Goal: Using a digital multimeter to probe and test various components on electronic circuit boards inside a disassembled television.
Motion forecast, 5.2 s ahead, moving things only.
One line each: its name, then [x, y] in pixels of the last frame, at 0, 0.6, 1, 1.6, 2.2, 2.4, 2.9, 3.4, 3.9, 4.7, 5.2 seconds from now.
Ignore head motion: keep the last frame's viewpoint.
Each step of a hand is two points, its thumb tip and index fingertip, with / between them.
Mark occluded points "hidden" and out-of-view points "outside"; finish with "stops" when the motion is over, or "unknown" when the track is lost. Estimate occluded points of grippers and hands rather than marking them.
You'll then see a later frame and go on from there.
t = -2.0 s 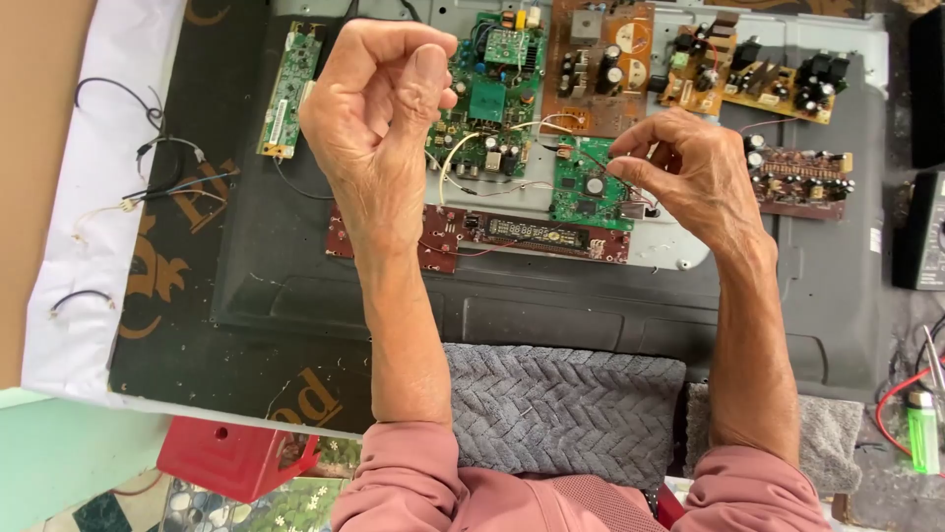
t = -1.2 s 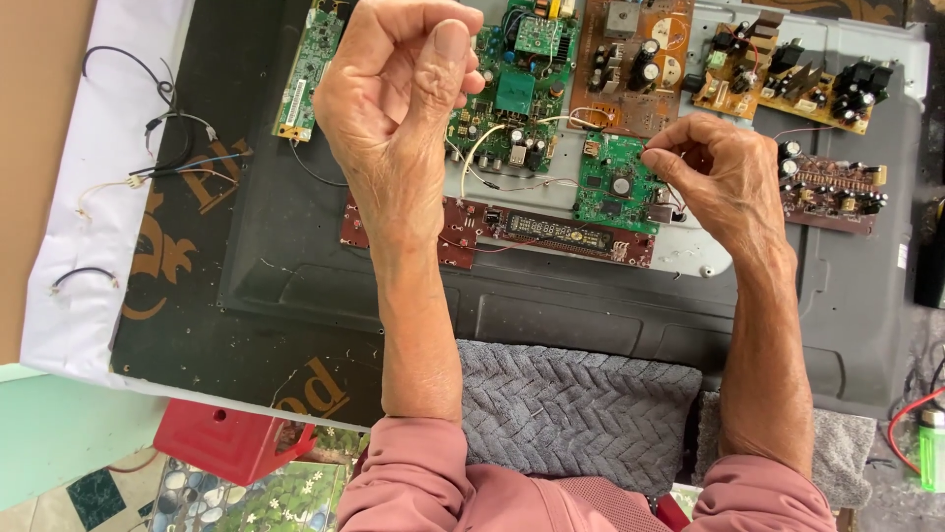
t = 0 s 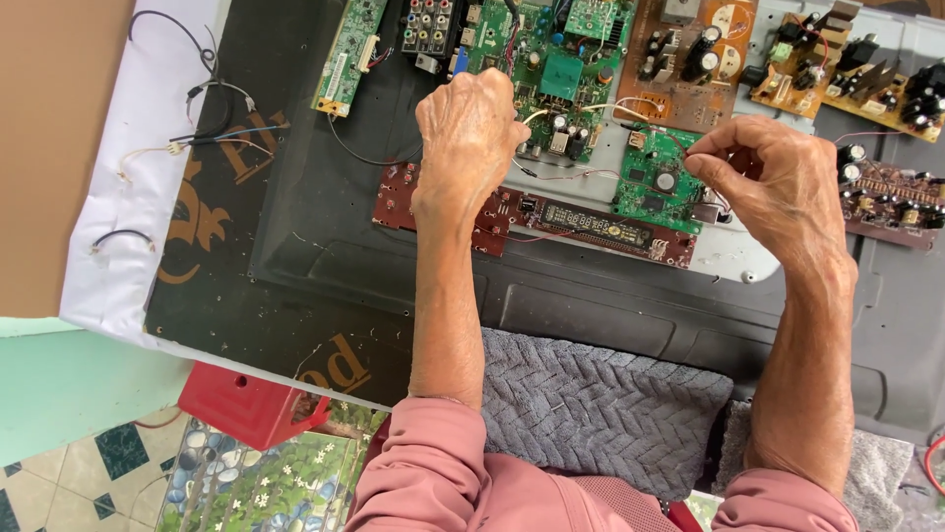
left hand: [510, 125]/[492, 123] [513, 116]/[498, 129] [505, 113]/[495, 126] [520, 81]/[513, 99] [504, 32]/[509, 48] outside outside outside outside outside [607, 15]/[607, 21]
right hand: [692, 159]/[696, 164] [689, 162]/[691, 168] [647, 196]/[654, 187] [589, 239]/[589, 223] [598, 217]/[602, 216] [598, 216]/[602, 215] [600, 214]/[596, 215] [601, 212]/[605, 216] [605, 211]/[611, 220] [593, 219]/[606, 215] [602, 218]/[602, 220]

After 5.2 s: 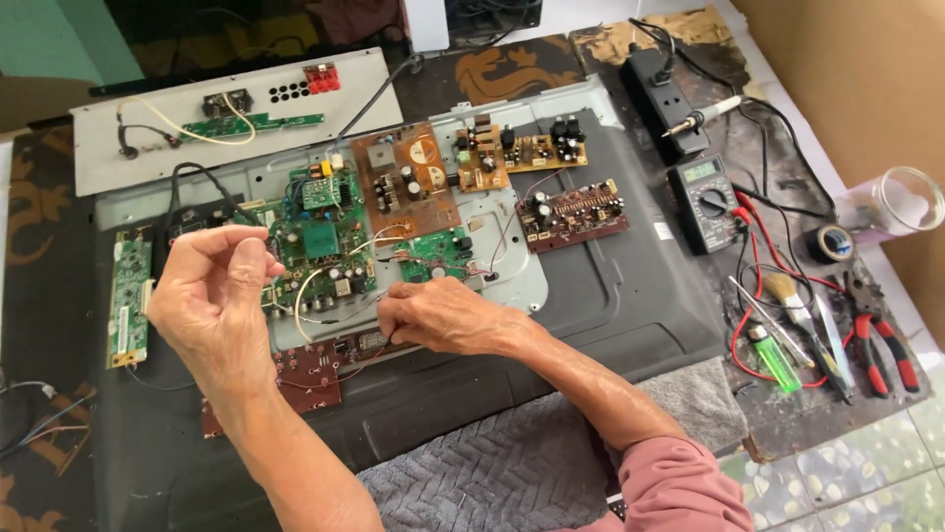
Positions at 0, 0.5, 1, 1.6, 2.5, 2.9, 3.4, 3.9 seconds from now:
left hand: [253, 237]/[262, 236] [273, 240]/[278, 240] [243, 236]/[252, 236] [254, 240]/[262, 241] [249, 239]/[256, 242] [247, 239]/[242, 241] [215, 273]/[229, 281] [220, 277]/[244, 295]
right hand: [394, 330]/[394, 331] [397, 327]/[397, 329] [524, 179]/[522, 179] [558, 192]/[558, 194] [561, 186]/[556, 189] [568, 181]/[562, 183] [784, 179]/[764, 178] [772, 202]/[772, 204]

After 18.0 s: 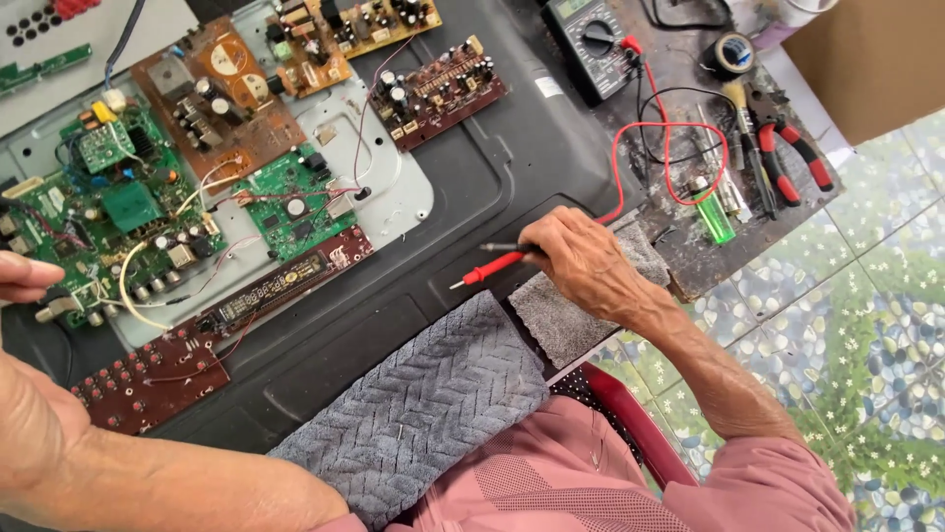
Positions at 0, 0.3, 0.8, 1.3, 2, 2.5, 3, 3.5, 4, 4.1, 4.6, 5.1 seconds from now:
red multimeter probe: [499, 265] [353, 89] outside outside [22, 520] outside outside outside outside outside outside [54, 100]
black multimeter probe: [515, 248] [409, 94] [9, 208] outside outside outside [29, 130] [10, 151] [73, 233] [94, 244] [78, 272] outside
left hand: outside/[38, 279] [89, 231]/[96, 217] [67, 224]/[73, 184] outside/[11, 211] outside outside [39, 201]/outside [21, 184]/[23, 152] outside/[9, 191] outside/[9, 199] outside/[19, 237] outside
right hand: [522, 254]/[526, 242] [450, 110]/[425, 88] [117, 183]/outside [85, 203]/outside [91, 492]/[5, 503] [60, 242]/[45, 221] [81, 200]/[66, 169] [80, 177]/[56, 185] [65, 186]/[54, 167] [74, 197]/[48, 140] [84, 230]/[14, 148] [88, 171]/[63, 160]

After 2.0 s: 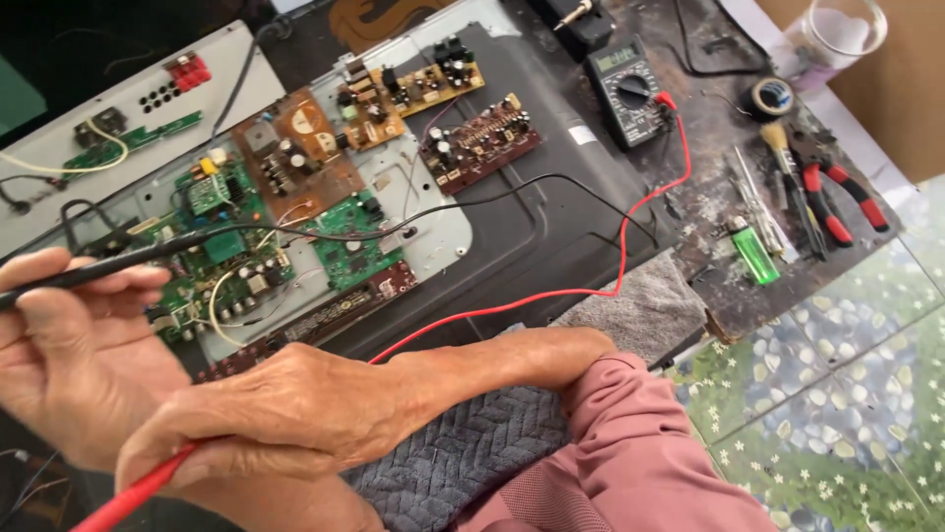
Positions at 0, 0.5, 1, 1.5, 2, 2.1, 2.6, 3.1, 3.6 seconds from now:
red multimeter probe: [145, 489] [101, 308] [114, 248] [92, 214] [107, 199] [123, 215] [130, 226] [192, 181] [176, 209]
black multimeter probe: [96, 272] [117, 269] [173, 202] [158, 216] [193, 275] [206, 283] [194, 304] [54, 320] [111, 261]
left hand: [33, 290]/[60, 261] [111, 273]/[140, 247] [173, 251]/[147, 204] [164, 240]/[166, 215] [121, 265]/[157, 246] [120, 270]/[157, 251] [117, 308]/[164, 280] outside/[33, 311] [131, 275]/[139, 243]
right hand: [192, 473]/[134, 476] [187, 283]/[179, 268] [200, 250]/[193, 228] [200, 232]/[185, 239] [191, 240]/[185, 226] [195, 247]/[182, 206] [200, 272]/[158, 211] [208, 230]/[192, 222] [202, 253]/[169, 230]

